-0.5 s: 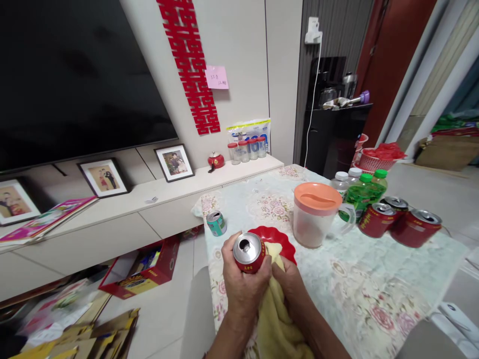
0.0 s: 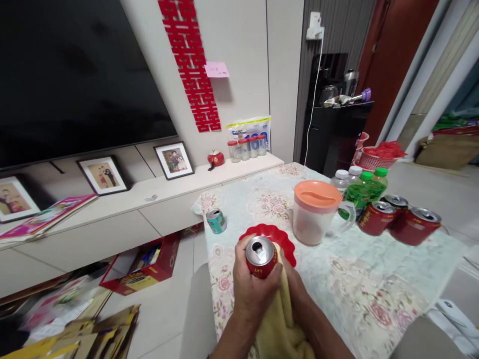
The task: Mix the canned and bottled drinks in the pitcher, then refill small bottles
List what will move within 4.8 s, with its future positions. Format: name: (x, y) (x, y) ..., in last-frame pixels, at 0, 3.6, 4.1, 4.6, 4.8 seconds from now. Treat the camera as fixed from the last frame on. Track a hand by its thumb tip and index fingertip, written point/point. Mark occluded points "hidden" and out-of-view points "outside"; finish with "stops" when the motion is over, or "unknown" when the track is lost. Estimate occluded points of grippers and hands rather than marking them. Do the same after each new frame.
red drink can: (261, 260) (277, 282) (266, 263) (250, 251) (250, 252)
yellow towel: (279, 319) hidden hidden (268, 321) (268, 322)
left hand: (273, 260)/(255, 238) (285, 299)/(280, 256) (276, 269)/(262, 238) (263, 253)/(241, 230) (263, 253)/(241, 230)

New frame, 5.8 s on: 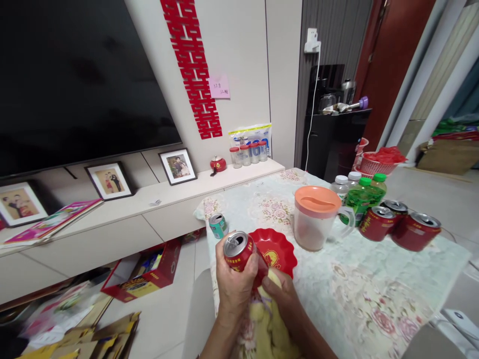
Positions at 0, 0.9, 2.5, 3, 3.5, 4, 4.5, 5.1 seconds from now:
red drink can: (244, 257) (288, 284) (401, 244) (406, 244) (402, 246) stops
yellow towel: (269, 321) (298, 353) hidden (270, 335) stops
small teal can: (219, 226) (219, 226) (219, 226) (219, 226) (219, 226) (217, 224) (256, 242) (263, 246)
left hand: (252, 250)/(232, 236) (303, 297)/(273, 248) unknown
right hand: (260, 279)/(252, 280) (283, 310)/(292, 253) (384, 245)/(403, 248) (384, 243)/(405, 248) (399, 270)/(401, 275) (372, 269)/(379, 278) (369, 267)/(378, 278) (357, 238)/(360, 229)

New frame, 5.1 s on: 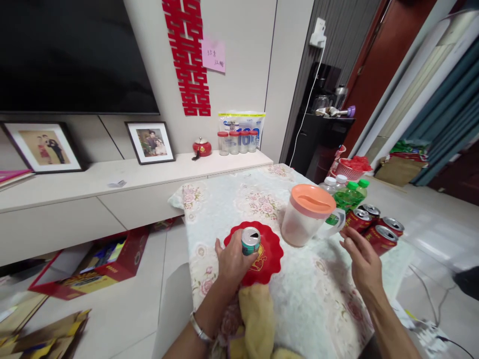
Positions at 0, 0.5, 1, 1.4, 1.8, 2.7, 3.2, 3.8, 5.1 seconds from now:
clear pitcher with orange lid: (306, 215) (309, 219) (308, 232) (298, 235) (291, 234) (287, 231) stops
right hand: (345, 239)/(345, 230) (341, 209)/(345, 224) (330, 207)/(337, 220) (307, 212)/(318, 222) (294, 215)/(305, 220) (282, 213)/(302, 216) (275, 210)/(297, 213) (273, 211)/(295, 211) (268, 210)/(291, 210)

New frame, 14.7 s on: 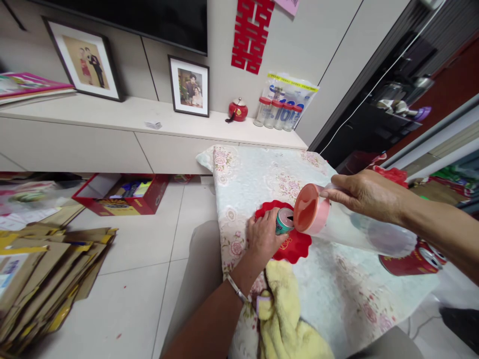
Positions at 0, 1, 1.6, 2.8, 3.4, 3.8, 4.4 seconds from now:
right hand: (320, 192)/(341, 199) (319, 189)/(338, 199) (318, 191)/(339, 198) (311, 189)/(334, 197) (306, 186)/(330, 197) (307, 186)/(331, 195) (303, 185)/(315, 192)

